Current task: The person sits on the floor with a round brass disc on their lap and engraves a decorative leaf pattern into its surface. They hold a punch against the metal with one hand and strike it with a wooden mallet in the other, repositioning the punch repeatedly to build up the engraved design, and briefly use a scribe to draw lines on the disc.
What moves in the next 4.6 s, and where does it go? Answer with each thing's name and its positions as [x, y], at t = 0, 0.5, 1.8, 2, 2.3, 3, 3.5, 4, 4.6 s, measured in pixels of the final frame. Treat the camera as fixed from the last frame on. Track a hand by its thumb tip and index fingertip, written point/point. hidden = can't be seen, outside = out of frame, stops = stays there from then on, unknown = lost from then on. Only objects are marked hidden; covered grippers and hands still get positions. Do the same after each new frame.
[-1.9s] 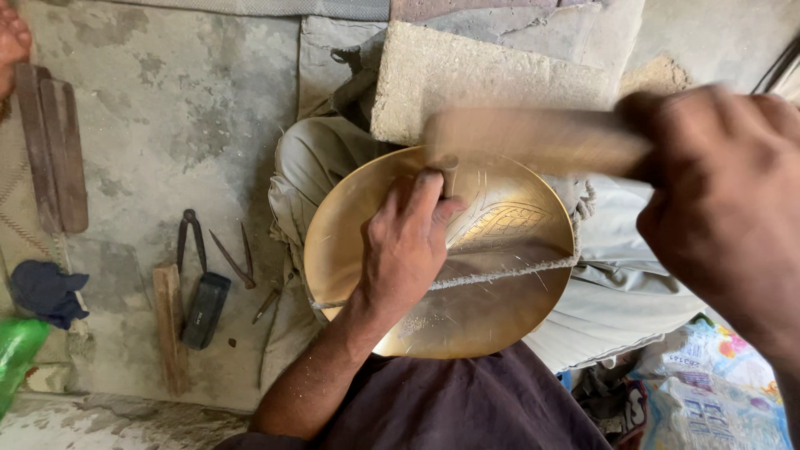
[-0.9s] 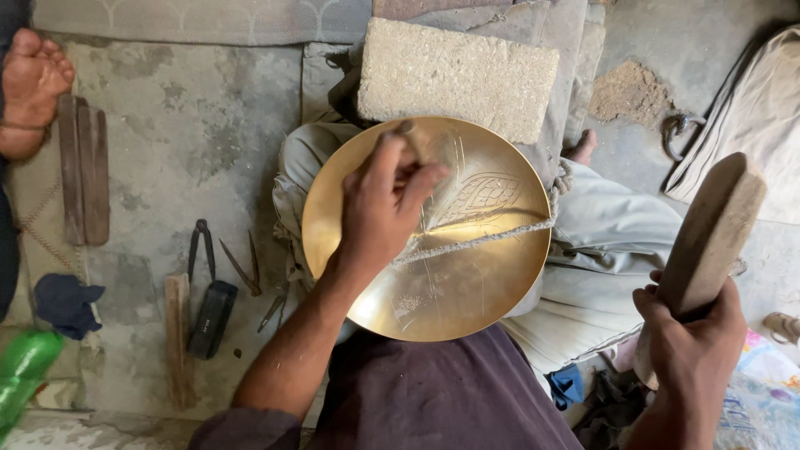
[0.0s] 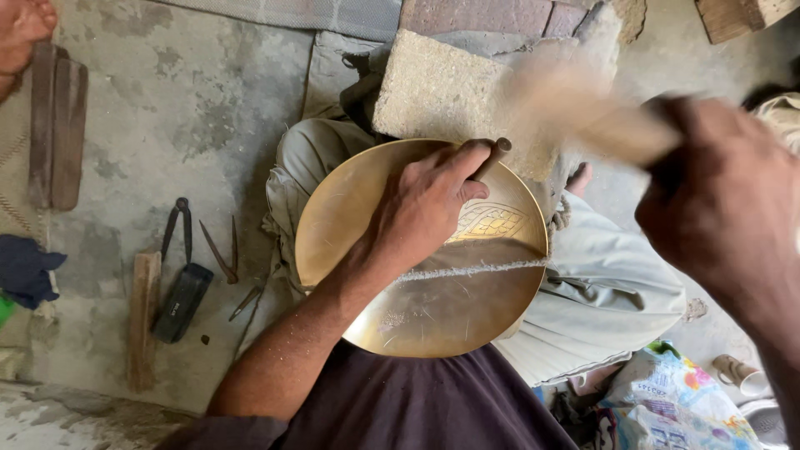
wooden mallet bar: [606, 122] [514, 144] [543, 149] [601, 136] [613, 232] [506, 239] [548, 270] [607, 301] [613, 301]
metal engraving punch: [489, 162] [436, 186] [470, 176] [475, 175] [496, 139] [553, 40] [539, 25] [281, 199] [491, 150]
left hand: [483, 186]/[487, 150] [454, 194]/[436, 192] [469, 200]/[449, 201] [477, 200]/[468, 178] [480, 202]/[499, 189] [551, 48]/[528, 47] [538, 44]/[528, 25] [306, 207]/[297, 192] [498, 173]/[496, 132]
right hand: [669, 159]/[660, 109] [619, 148]/[585, 77] [646, 148]/[612, 100] [675, 185]/[670, 128] [651, 262]/[651, 217] [484, 277]/[515, 242] [514, 300]/[557, 262] [577, 299]/[601, 288] [575, 306]/[599, 299]

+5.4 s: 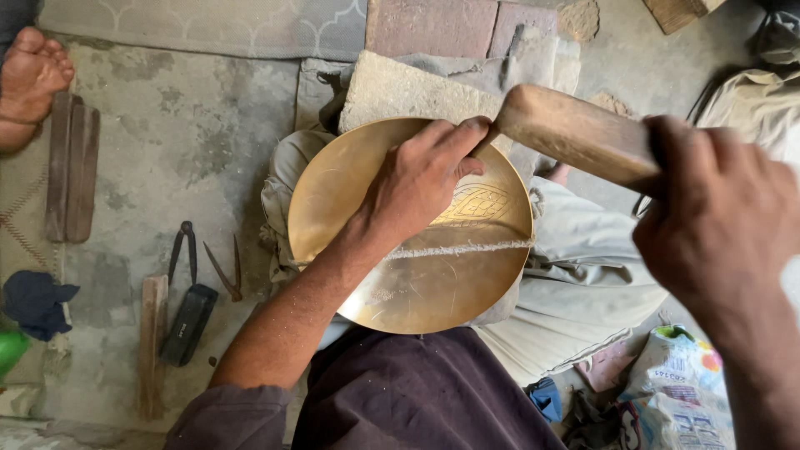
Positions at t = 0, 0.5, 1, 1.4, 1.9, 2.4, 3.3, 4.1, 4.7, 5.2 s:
wooden mallet bar: [606, 144] [595, 151] [583, 138] [576, 102] [507, 125] [682, 161] [586, 170] [649, 104] [557, 161] [617, 164]
metal engraving punch: [482, 141] [476, 147] [468, 150] [445, 150] [427, 176] [500, 172] [496, 162] [444, 163] [415, 160] [490, 164]
left hand: [481, 161]/[484, 122] [476, 165]/[472, 133] [477, 174]/[465, 134] [466, 170]/[444, 146] [453, 178]/[426, 183] [476, 193]/[496, 162] [485, 190]/[492, 149] [459, 182]/[440, 160] [442, 174]/[417, 155] [477, 193]/[488, 152]
right hand: [674, 173]/[666, 122] [667, 198]/[666, 146] [633, 165]/[627, 133] [615, 138]/[592, 98] [618, 127]/[558, 85] [657, 211]/[648, 167] [636, 214]/[631, 171] [633, 149]/[593, 100] [655, 170]/[621, 121] [632, 216]/[636, 171]

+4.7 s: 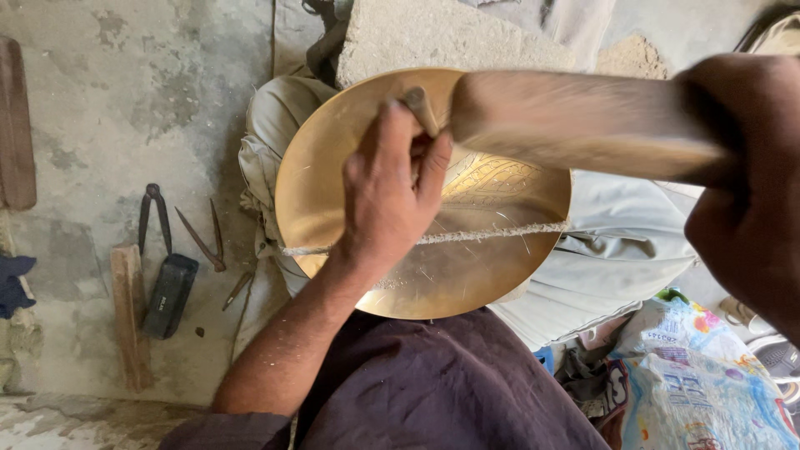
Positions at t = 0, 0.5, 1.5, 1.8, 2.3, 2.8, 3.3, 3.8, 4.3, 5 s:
wooden mallet bar: [606, 125] [664, 126] [559, 101] [466, 135] [565, 45] [554, 86] [737, 155] [646, 152] [735, 126] [621, 113]
metal engraving punch: [425, 117] [519, 125] [436, 145] [427, 147] [411, 152] [444, 143] [533, 154] [495, 117] [505, 125] [486, 141]
left hand: [458, 136]/[429, 111] [499, 160]/[519, 110] [458, 153]/[434, 133] [446, 174]/[418, 176] [448, 152]/[422, 142] [471, 156]/[441, 146] [494, 168]/[513, 143] [498, 157]/[503, 90] [491, 156]/[498, 110] [482, 163]/[486, 119]
right hand: [733, 141]/[706, 75] [671, 188]/[687, 135] [685, 112]/[669, 38] [643, 139]/[594, 83] [676, 106]/[643, 50] [679, 92]/[621, 41] [676, 206]/[693, 167] [680, 216]/[689, 182] [704, 177]/[702, 147] [694, 153]/[679, 114]

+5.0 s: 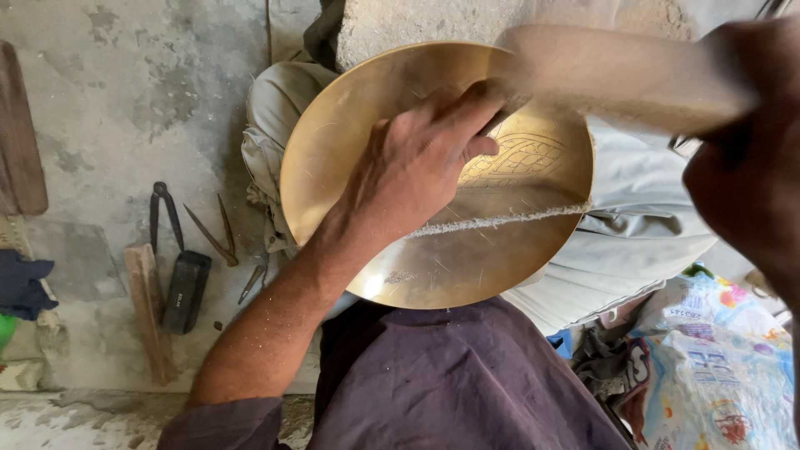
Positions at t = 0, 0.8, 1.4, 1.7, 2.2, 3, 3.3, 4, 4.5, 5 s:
wooden mallet bar: [644, 77] [559, 82] [638, 154] [644, 157] [723, 98] [567, 83] [523, 102] [544, 82] [664, 154] [633, 169]
metal engraving punch: [498, 117] [438, 141] [524, 149] [507, 127] [505, 114] [443, 134] [420, 168] [427, 146] [504, 139] [477, 96]
left hand: [493, 142]/[498, 93] [465, 144]/[433, 148] [478, 150]/[523, 129] [482, 141]/[503, 121] [495, 147]/[503, 92] [465, 148]/[437, 129] [460, 150]/[427, 150] [459, 152]/[425, 150] [480, 161]/[503, 132] [480, 137]/[479, 92]
right hand: [726, 117]/[711, 74] [730, 82]/[674, 30] [690, 174]/[704, 161] [694, 192]/[703, 155] [697, 161]/[725, 103] [687, 94]/[659, 4] [690, 135]/[653, 75] [686, 96]/[658, 18] [672, 209]/[688, 159] [636, 218]/[662, 175]

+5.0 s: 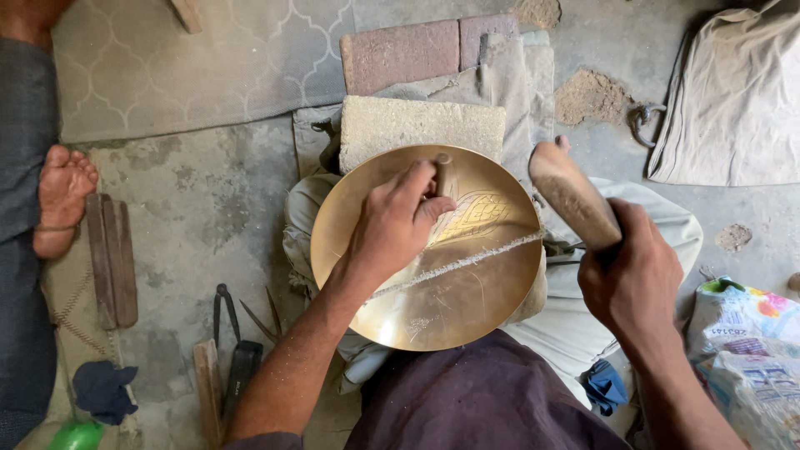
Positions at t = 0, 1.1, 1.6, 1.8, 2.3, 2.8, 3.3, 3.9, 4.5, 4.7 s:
wooden mallet bar: [584, 206] [538, 154] [470, 166] [466, 170] [536, 169] [597, 223] [574, 209] [536, 148] [510, 186] [598, 182]
metal engraving punch: [442, 177] [440, 190] [413, 213] [410, 216] [441, 210] [471, 219] [426, 201] [429, 203] [430, 213] [369, 181]
left hand: [453, 206]/[443, 175] [450, 212]/[438, 181] [433, 215]/[411, 216] [431, 216]/[409, 220] [452, 219]/[440, 195] [447, 231]/[468, 214] [438, 224]/[422, 198] [439, 224]/[424, 200] [435, 226]/[418, 210] [396, 189]/[383, 186]
right hand: [601, 244]/[607, 206] [574, 163]/[568, 131] [522, 148]/[518, 119] [518, 158]/[539, 142] [597, 169]/[578, 145] [588, 249]/[601, 216] [612, 240]/[608, 209] [564, 175]/[552, 142] [582, 205]/[566, 162] [587, 244]/[621, 190]

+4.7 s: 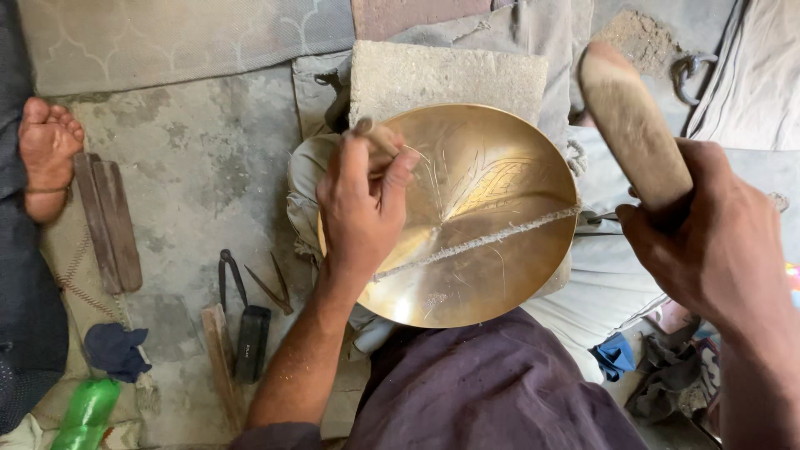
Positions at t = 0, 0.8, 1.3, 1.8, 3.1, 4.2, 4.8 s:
wooden mallet bar: [644, 144] [710, 78] [599, 166] [594, 223] [731, 149] [757, 122] [707, 70]
metal engraving punch: [381, 140] [445, 112] [505, 128] [512, 139] [496, 111] [480, 106] [493, 108]
left hand: [413, 150]/[397, 146] [462, 140]/[444, 95] [466, 143]/[501, 129] [471, 142]/[495, 130] [500, 145]/[499, 84] [492, 134]/[480, 82] [493, 141]/[492, 84]
right hand: [623, 214]/[670, 154] [647, 136]/[721, 24] [621, 211]/[656, 153] [609, 268]/[635, 221] [661, 220]/[726, 178] [689, 197]/[750, 143] [702, 130]/[725, 61]

